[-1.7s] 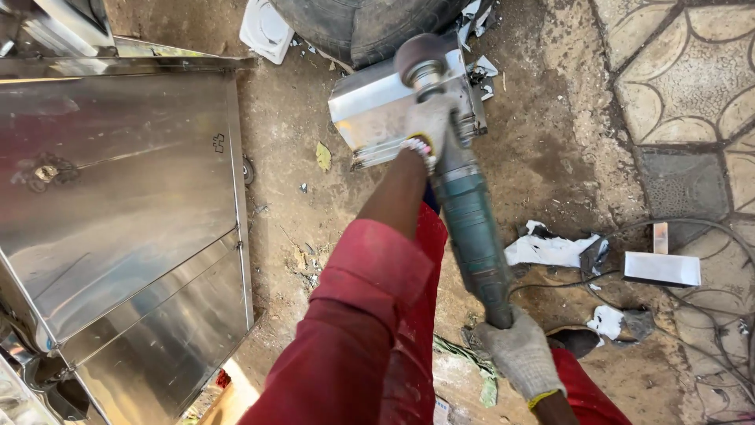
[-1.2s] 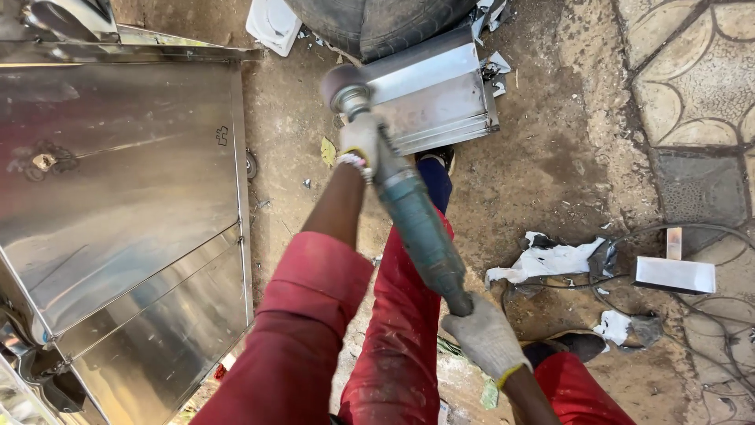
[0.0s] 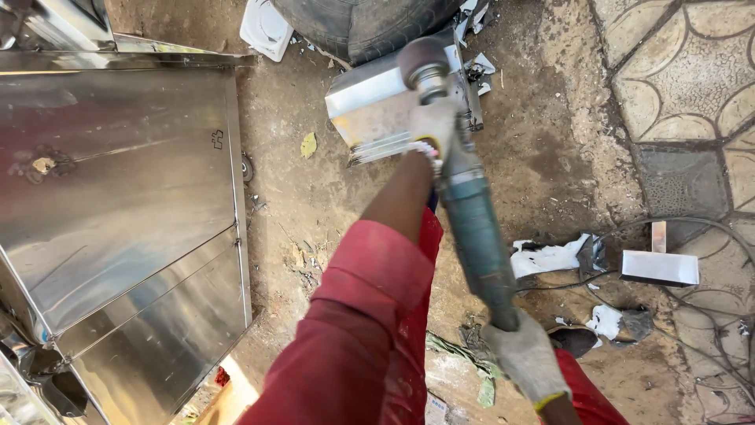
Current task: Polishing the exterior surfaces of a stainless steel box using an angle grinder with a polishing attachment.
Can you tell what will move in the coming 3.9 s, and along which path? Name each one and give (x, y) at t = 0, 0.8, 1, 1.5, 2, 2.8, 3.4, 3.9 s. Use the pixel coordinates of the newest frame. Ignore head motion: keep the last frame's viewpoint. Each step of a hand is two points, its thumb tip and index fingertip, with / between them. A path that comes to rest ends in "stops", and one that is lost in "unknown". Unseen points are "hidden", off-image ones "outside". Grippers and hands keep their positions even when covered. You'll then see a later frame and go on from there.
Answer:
teal grinder with polishing wheel: (467, 198) (402, 209) (402, 208) (442, 196) (429, 197) (492, 186) (383, 197) (381, 199)
left hand: (451, 115)/(444, 108) (374, 131)/(364, 135) (376, 130)/(366, 135) (417, 115)/(414, 108) (406, 118)/(397, 110) (480, 91)/(480, 91) (360, 125)/(355, 130) (354, 129)/(349, 135)
right hand: (485, 337)/(491, 325) (448, 322)/(456, 319) (451, 322)/(459, 318) (478, 327)/(483, 321) (470, 327)/(476, 312) (511, 319)/(521, 321) (443, 307)/(455, 305) (439, 307)/(452, 304)

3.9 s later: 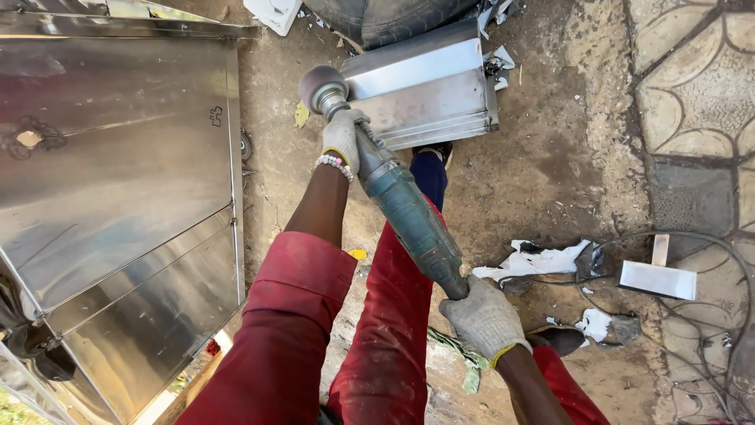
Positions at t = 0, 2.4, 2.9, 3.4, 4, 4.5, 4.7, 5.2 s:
teal grinder with polishing wheel: (393, 196) (453, 209) (436, 202) (421, 183) (499, 190) (511, 181) (517, 181) (511, 174)
left hand: (368, 120)/(362, 125) (407, 122)/(399, 112) (408, 116)/(398, 120) (383, 112)/(379, 117) (488, 91)/(480, 92) (505, 80)/(497, 84) (513, 87)/(514, 85) (505, 80)/(508, 81)
right hand: (446, 309)/(458, 307) (482, 332)/(486, 321) (494, 317)/(503, 312) (491, 298)/(501, 287) (528, 330)/(532, 329) (528, 335)/(535, 335) stops

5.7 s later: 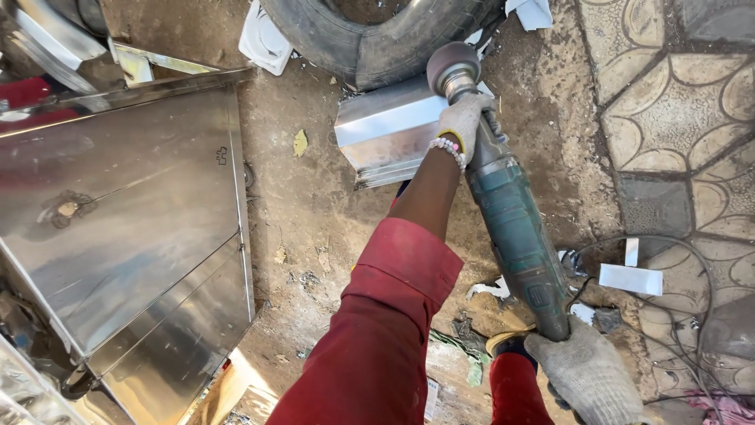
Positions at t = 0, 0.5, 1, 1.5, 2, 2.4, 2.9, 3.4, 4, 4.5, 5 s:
teal grinder with polishing wheel: (501, 195) (381, 208) (487, 207) (423, 213) (472, 216) (468, 220) (438, 220) (423, 219) (478, 218) (442, 222) (464, 225)
left hand: (492, 112)/(491, 115) (363, 139)/(358, 144) (474, 119)/(470, 122) (404, 134)/(398, 134) (458, 131)/(450, 126) (463, 135)/(450, 124) (417, 138)/(410, 132) (398, 141)/(395, 143) (470, 135)/(461, 126) (427, 152)/(412, 142) (455, 148)/(443, 140)
right hand: (527, 341)/(536, 344) (433, 324)/(440, 326) (513, 350)/(519, 351) (467, 338)/(472, 331) (499, 345)/(503, 338) (485, 345)/(493, 329) (473, 338)/(474, 333) (465, 330)/(470, 316) (496, 330)/(502, 321) (472, 322)/(479, 313) (484, 327)/(491, 315)

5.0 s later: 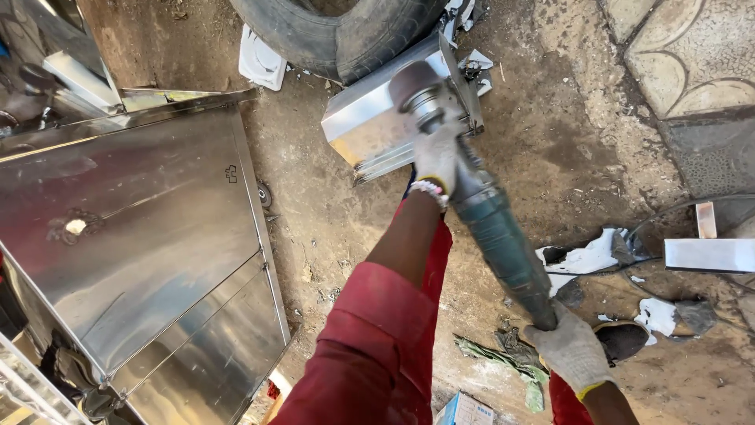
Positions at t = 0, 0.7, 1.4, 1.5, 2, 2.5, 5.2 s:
teal grinder with polishing wheel: (484, 213) (414, 239) (422, 219) (421, 211) (402, 230) (407, 230) (443, 226)
stainless steel box: (396, 111) (396, 111) (420, 109) (427, 98) (434, 125) (471, 120) (431, 79)
left hand: (460, 128)/(446, 123) (344, 178)/(334, 182) (359, 135)/(341, 126) (371, 130)/(358, 126) (352, 145)/(340, 157) (354, 159)/(345, 165) (397, 150)/(388, 154)
right hand: (525, 329)/(533, 316) (493, 233)/(513, 223) (469, 134)/(476, 130) (473, 135)/(482, 130) (465, 91)/(475, 80) (436, 111)/(422, 117) (536, 75)/(554, 56)

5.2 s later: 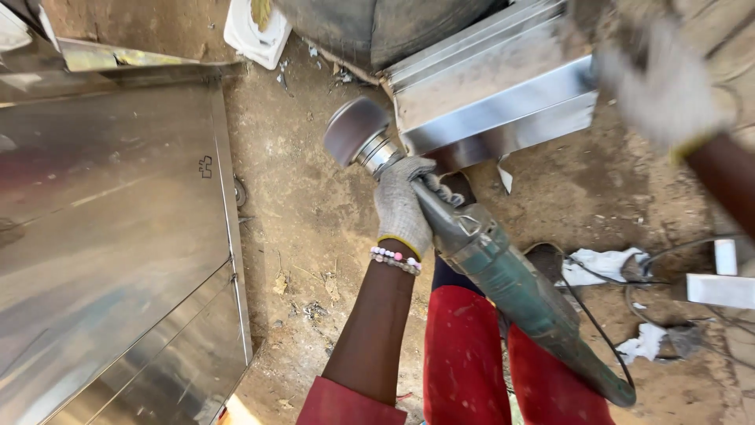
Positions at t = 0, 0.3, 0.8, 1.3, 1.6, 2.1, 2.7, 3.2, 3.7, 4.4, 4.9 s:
teal grinder with polishing wheel: (491, 260) (504, 261) (557, 277) (587, 256) (626, 222) (592, 217) (562, 202) (512, 217) (538, 213) (563, 194) (436, 227)
left hand: (438, 163)/(425, 166) (434, 171)/(422, 176) (490, 173)/(480, 176) (556, 130)/(549, 138) (614, 95)/(599, 97) (563, 102)/(552, 105) (516, 114)/(531, 99) (473, 133)/(481, 122) (501, 122)/(505, 115) (528, 85)/(533, 83) (400, 160)/(407, 141)
right hand: (604, 93)/(612, 75) (602, 365)/(607, 302) (634, 392)/(653, 348) (636, 414)/(657, 389) (666, 405)/(684, 389) (638, 398)/(665, 376) (628, 396)/(645, 387) (587, 404)/(595, 392) (601, 396)/(636, 411) (633, 387)/(649, 381) (505, 392)/(527, 378)

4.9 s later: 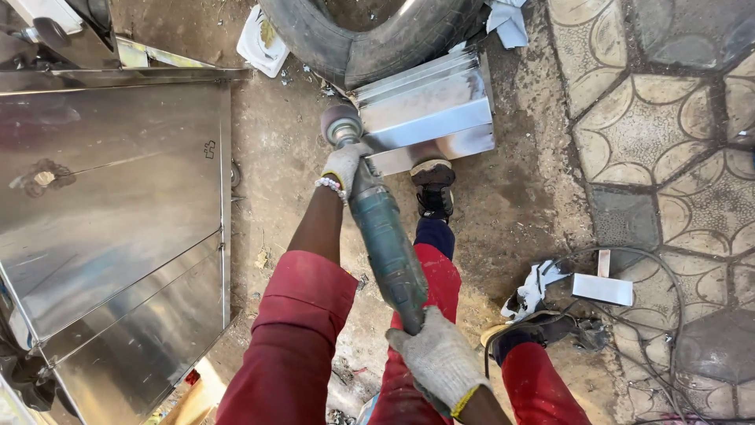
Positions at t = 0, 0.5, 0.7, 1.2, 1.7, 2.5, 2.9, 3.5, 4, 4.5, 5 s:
teal grinder with polishing wheel: (377, 221) (385, 219) (436, 219) (450, 213) (421, 222) (390, 221) (452, 215) (397, 215) (483, 204) (456, 202) (416, 206)
left hand: (365, 166)/(373, 151) (384, 147)/(372, 152) (436, 147)/(441, 143) (446, 147)/(455, 140) (417, 155)/(417, 155) (389, 160)/(393, 154) (457, 142)/(455, 143) (397, 150)/(401, 147) (476, 122)/(475, 130) (456, 130)/(458, 132) (416, 135)/(427, 133)
right hand: (391, 335)/(414, 332) (389, 329)/(409, 335) (428, 340)/(448, 353) (436, 338)/(452, 344) (414, 341)/(427, 349) (386, 335)/(402, 342) (443, 337)/(464, 351) (392, 329)/(410, 337) (470, 331)/(492, 347) (442, 328)/(458, 336) (418, 344)/(436, 349)

